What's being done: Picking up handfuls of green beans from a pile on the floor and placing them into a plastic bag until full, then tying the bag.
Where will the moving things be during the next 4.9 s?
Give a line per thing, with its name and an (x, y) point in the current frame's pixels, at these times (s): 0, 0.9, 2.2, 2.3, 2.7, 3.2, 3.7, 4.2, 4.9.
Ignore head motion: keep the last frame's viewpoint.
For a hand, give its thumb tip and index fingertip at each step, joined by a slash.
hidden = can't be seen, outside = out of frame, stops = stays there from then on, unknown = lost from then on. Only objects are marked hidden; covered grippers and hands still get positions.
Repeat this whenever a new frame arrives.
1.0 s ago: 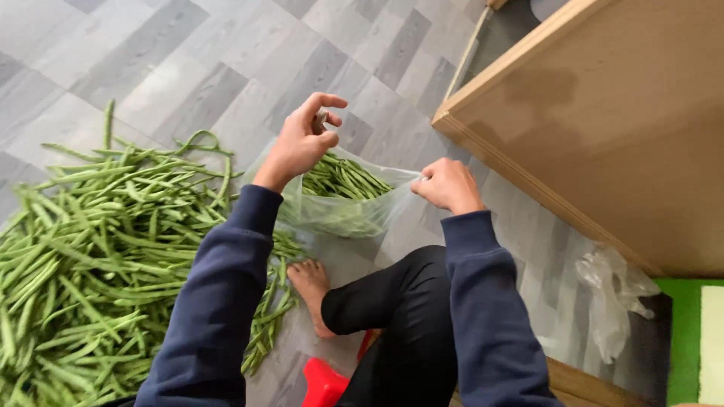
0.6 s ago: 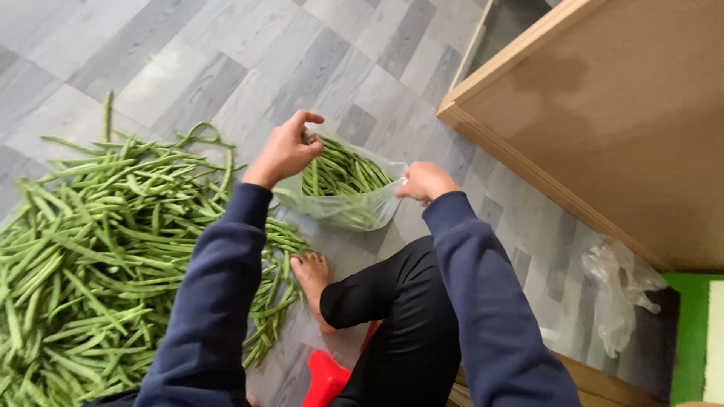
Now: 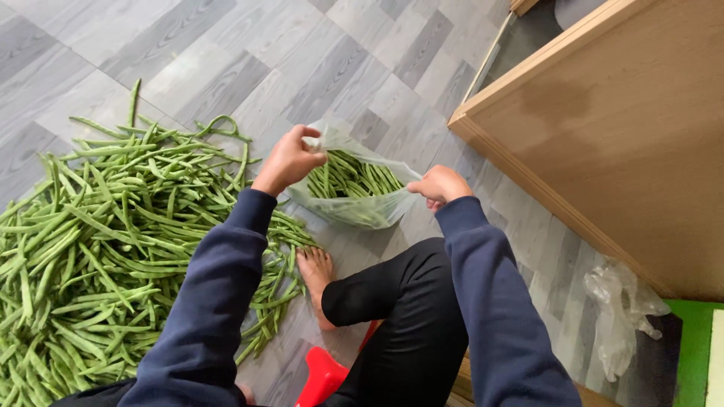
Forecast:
clear plastic bag of green beans: (353, 184) (375, 193) (354, 197) (353, 196) (349, 202) (342, 206) (359, 231) (354, 206) (361, 202)
left hand: (326, 161)/(320, 137) (420, 219)/(418, 213) (359, 190)/(362, 197) (348, 197)/(353, 198) (362, 208)/(374, 201) (373, 230)/(373, 227) (391, 277)/(396, 273) (370, 221)/(376, 220) (378, 219)/(384, 218)
right hand: (411, 193)/(421, 195) (370, 97)/(380, 120) (381, 189)/(385, 199) (381, 199)/(382, 206) (387, 165)/(390, 173) (347, 204)/(349, 208) (386, 259)/(387, 261) (367, 213)/(371, 205) (369, 215)/(372, 219)

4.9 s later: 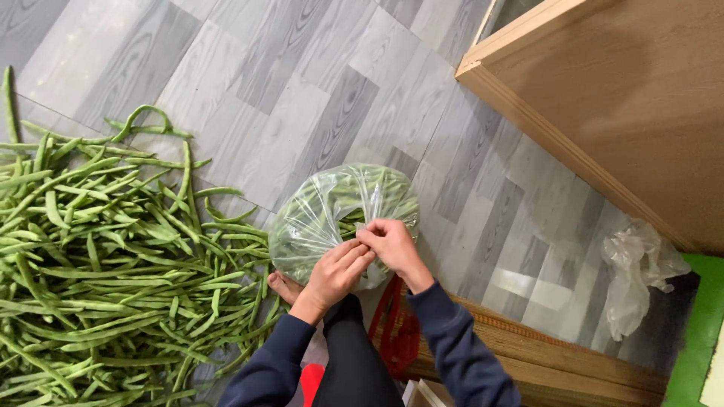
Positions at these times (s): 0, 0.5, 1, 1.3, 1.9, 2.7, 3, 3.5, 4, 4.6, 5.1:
clear plastic bag of green beans: (344, 224) (340, 220) (351, 216) (357, 224) (363, 226) (353, 227) (354, 230) (351, 228) stops
left hand: (365, 259)/(373, 253) (335, 234)/(332, 226) (314, 250)/(313, 242) (374, 269)/(381, 261) (344, 221)/(340, 213) (362, 239)/(361, 237) (366, 242)/(364, 246) (366, 238)/(354, 245) (372, 242)/(368, 243) (364, 243)/(364, 235) (357, 250)/(356, 246)
right hand: (356, 231)/(360, 235) (359, 214)/(360, 217) (349, 184)/(355, 191) (393, 182)/(400, 197) (376, 224)/(381, 225) (387, 241)/(389, 237) (372, 235)/(368, 234) (372, 237)/(371, 238) (380, 251)/(378, 259) (364, 242)/(367, 236) (365, 253)/(363, 249)

